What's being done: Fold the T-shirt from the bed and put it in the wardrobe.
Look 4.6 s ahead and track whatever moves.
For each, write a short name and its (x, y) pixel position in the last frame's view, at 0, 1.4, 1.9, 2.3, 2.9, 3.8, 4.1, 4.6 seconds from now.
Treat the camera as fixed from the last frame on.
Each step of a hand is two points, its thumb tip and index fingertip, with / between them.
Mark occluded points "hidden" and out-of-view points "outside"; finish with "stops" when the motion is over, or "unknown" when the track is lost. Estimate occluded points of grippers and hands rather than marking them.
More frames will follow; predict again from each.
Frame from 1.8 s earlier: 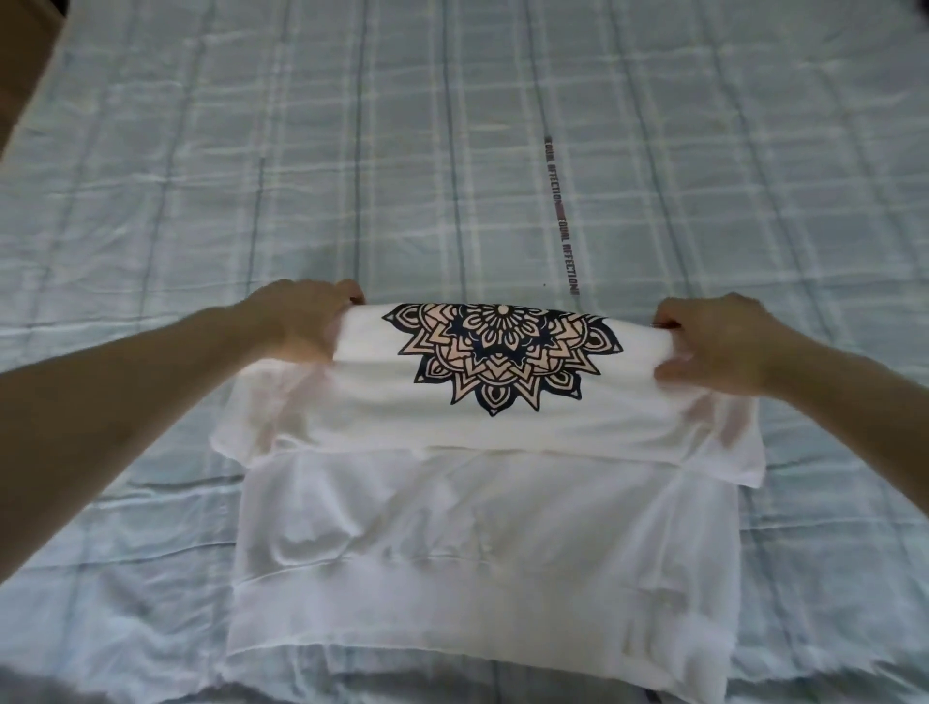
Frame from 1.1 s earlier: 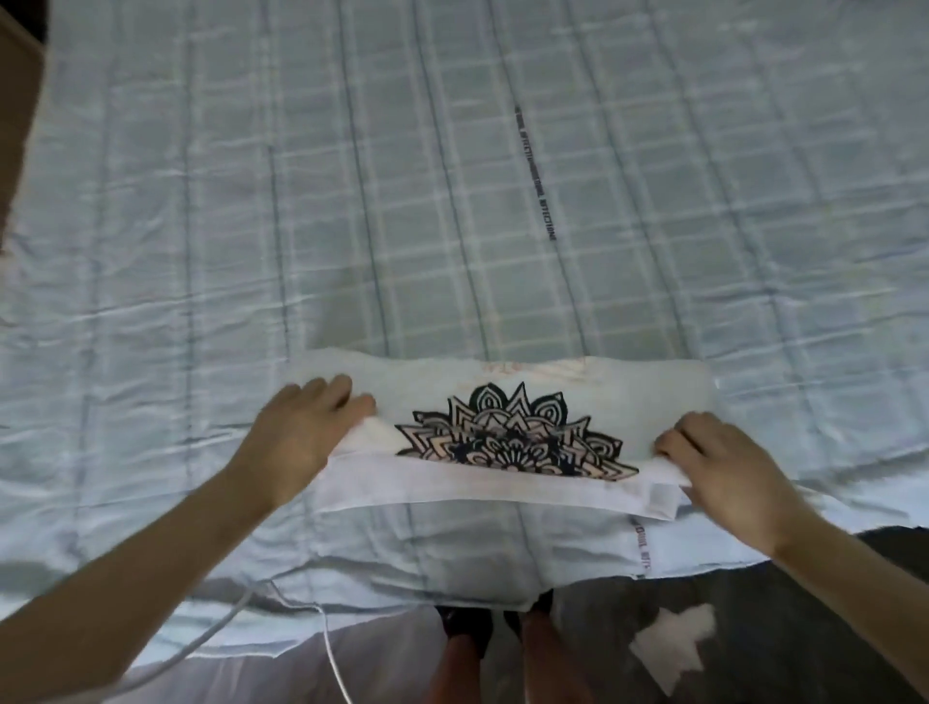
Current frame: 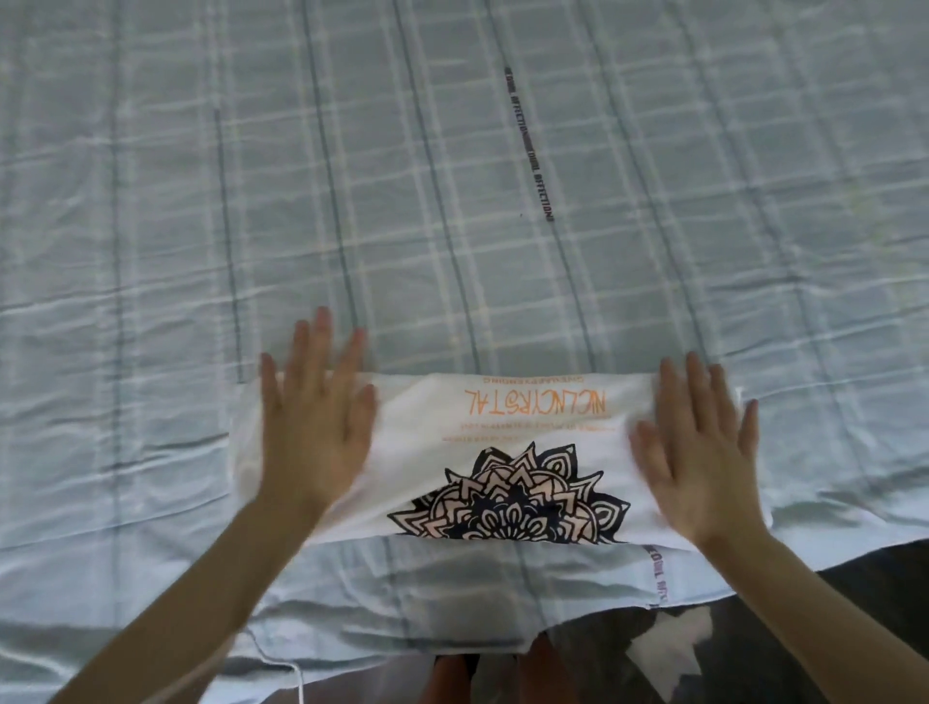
white T-shirt with mandala print: (501, 457) (515, 485) (243, 649) outside (399, 381) (396, 345) (395, 338) (178, 483)
left hand: (366, 385)/(354, 330) (528, 481)/(522, 454) outside/(191, 429) unknown
right hand: (642, 421)/(668, 363) (531, 522)/(517, 503) (393, 487)/(339, 483) outside (451, 408)/(462, 421) (452, 500)/(431, 408) (461, 470)/(431, 405) (261, 239)/(127, 102)

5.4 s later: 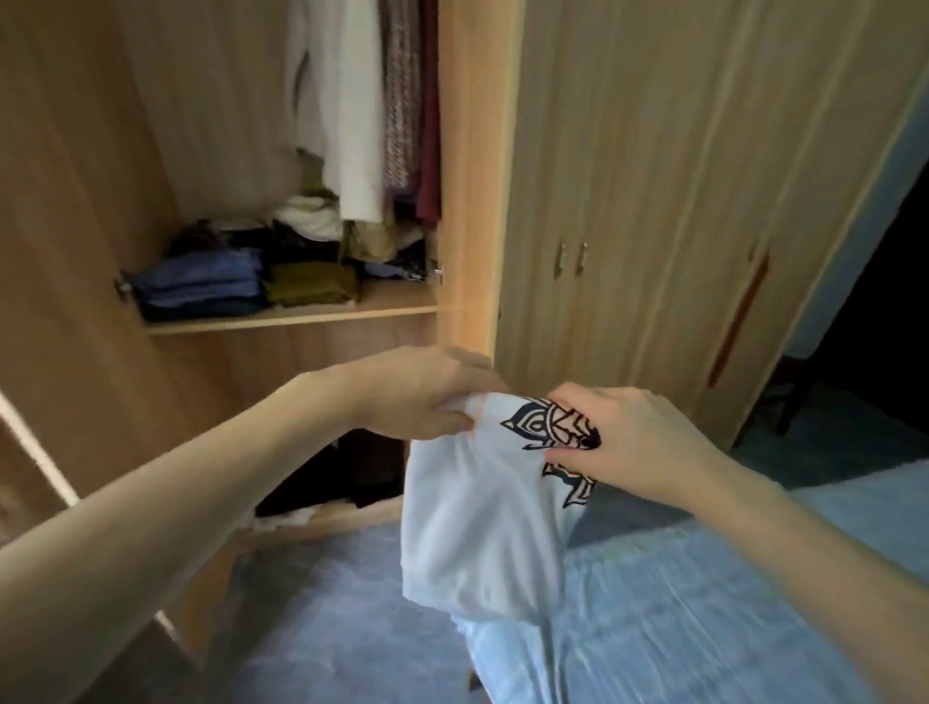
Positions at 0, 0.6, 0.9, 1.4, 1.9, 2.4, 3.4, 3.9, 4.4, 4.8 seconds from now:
white T-shirt with mandala print: (488, 505) (240, 431) (248, 392) (237, 316) (218, 275) (239, 270) (322, 256) (314, 279) (319, 285) (321, 286)
left hand: (477, 425)/(517, 409) (241, 384)/(249, 326) (241, 343)/(240, 326) (240, 275)/(238, 268) (210, 225)/(212, 223) (219, 225)/(222, 231) (289, 239)/(283, 248) (281, 260)/(291, 246) (310, 266)/(308, 254) (311, 267)/(309, 257)
right hand: (537, 454)/(545, 405) (246, 357)/(255, 335) (256, 331)/(258, 309) (262, 278)/(264, 248) (233, 269)/(244, 243) (254, 248)/(260, 249) (318, 226)/(324, 228) (318, 254)/(317, 250) (318, 261)/(325, 254) (321, 262)/(326, 256)

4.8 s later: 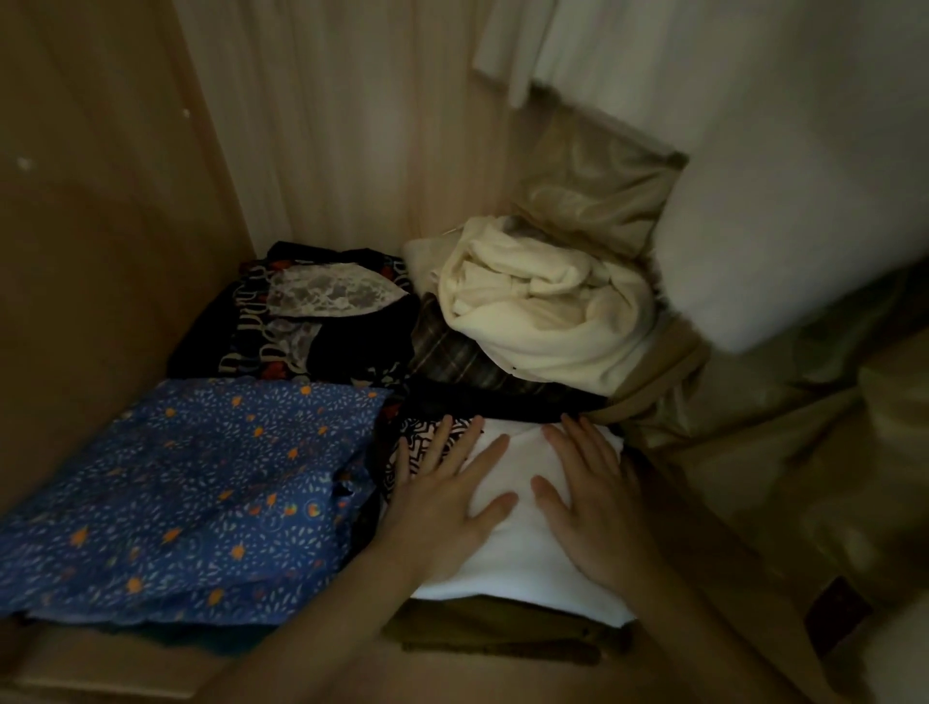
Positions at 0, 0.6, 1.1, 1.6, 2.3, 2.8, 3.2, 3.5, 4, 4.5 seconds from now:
white T-shirt with mandala print: (520, 523) (522, 520) (496, 520) (528, 537) (528, 537) (528, 537) (528, 537) (528, 537) (528, 537) hidden
left hand: (511, 492)/(504, 430) (513, 498)/(501, 434) (442, 592)/(452, 508) outside unknown
right hand: (540, 478)/(548, 424) (540, 498)/(541, 453) (508, 526)/(521, 457) outside unknown

